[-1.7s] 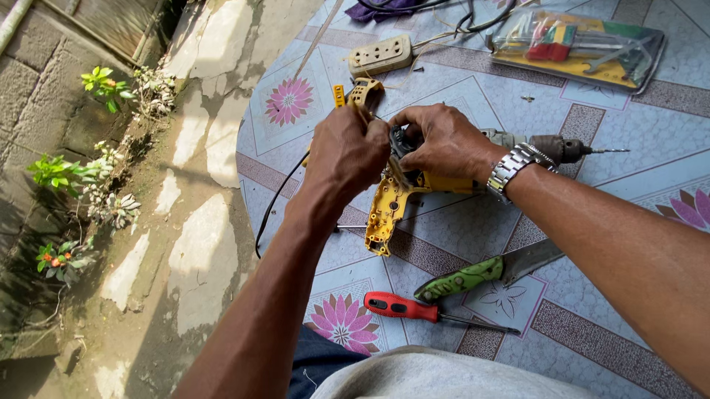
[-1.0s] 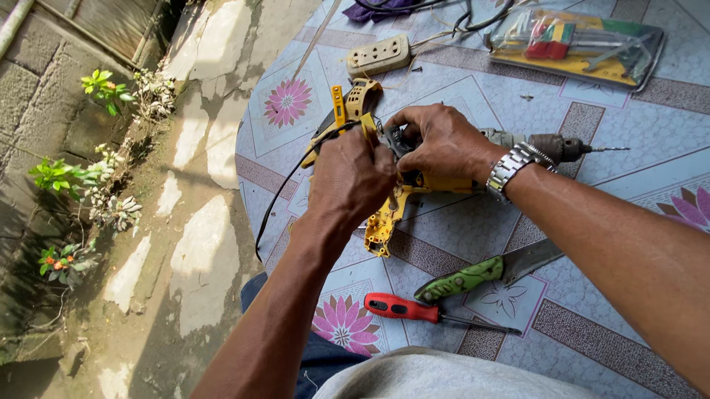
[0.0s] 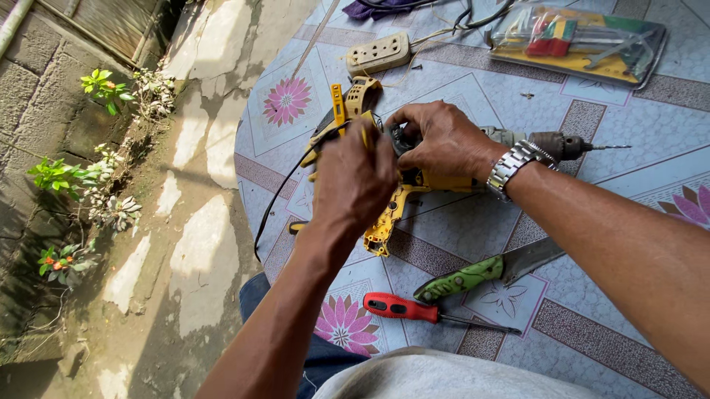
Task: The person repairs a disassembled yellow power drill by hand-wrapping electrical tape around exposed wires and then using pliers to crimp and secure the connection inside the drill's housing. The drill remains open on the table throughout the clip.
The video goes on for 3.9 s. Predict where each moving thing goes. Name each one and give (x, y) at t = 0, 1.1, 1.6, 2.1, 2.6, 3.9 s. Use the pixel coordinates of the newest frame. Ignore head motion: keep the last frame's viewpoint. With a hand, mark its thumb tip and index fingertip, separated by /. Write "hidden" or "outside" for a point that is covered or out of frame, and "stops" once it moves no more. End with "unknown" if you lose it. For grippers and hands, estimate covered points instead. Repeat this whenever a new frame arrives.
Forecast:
yellow-handled paintbrush: (369, 141) (349, 99) (370, 146) (368, 181) (349, 151) (362, 140)
left hand: (386, 126)/(380, 139) (370, 87)/(364, 100) (389, 131)/(378, 145) (376, 155)/(376, 171) (366, 138)/(363, 154) (360, 121)/(362, 138)

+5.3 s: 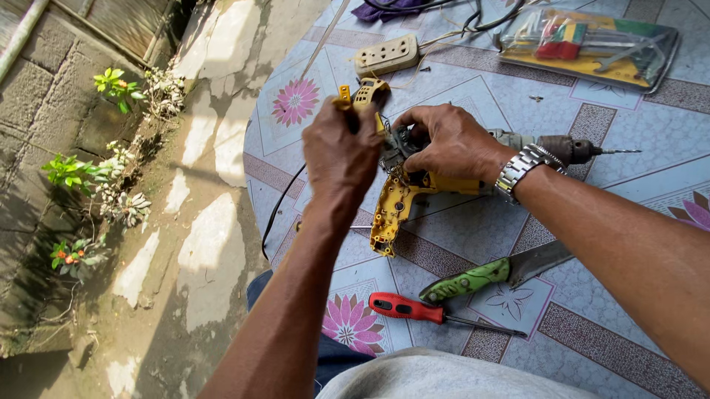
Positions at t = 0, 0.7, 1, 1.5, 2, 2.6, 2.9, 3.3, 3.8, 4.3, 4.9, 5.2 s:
yellow-handled paintbrush: (361, 119) (384, 159) (370, 132) (363, 135) (333, 139) (354, 137) (354, 97) (353, 112) (346, 140) (343, 135) (344, 120) (344, 99)
left hand: (369, 103)/(358, 117) (390, 142)/(391, 151) (387, 128)/(389, 140) (367, 124)/(369, 137) (348, 121)/(340, 137) (358, 110)/(349, 128) (348, 79)/(359, 100) (349, 95)/(356, 116) (350, 112)/(351, 133) (347, 111)/(346, 129) (348, 95)/(347, 117) (350, 67)/(341, 92)

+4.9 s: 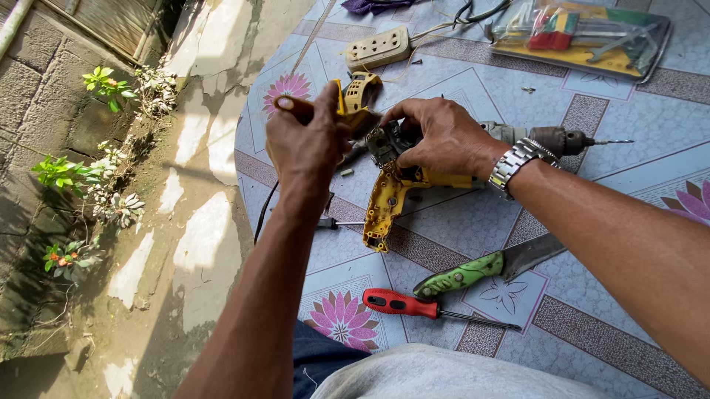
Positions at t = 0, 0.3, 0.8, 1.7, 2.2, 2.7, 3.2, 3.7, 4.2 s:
yellow-handled paintbrush: (331, 116) (329, 95) (327, 89) (334, 132) (349, 112) (349, 137) (365, 160) (362, 132) (357, 138)
left hand: (333, 91)/(334, 113) (334, 63)/(327, 88) (336, 61)/(322, 86) (338, 100)/(333, 122) (342, 102)/(349, 121) (349, 118)/(345, 134) (371, 150)/(375, 157) (363, 122)/(367, 133) (376, 124)/(369, 130)

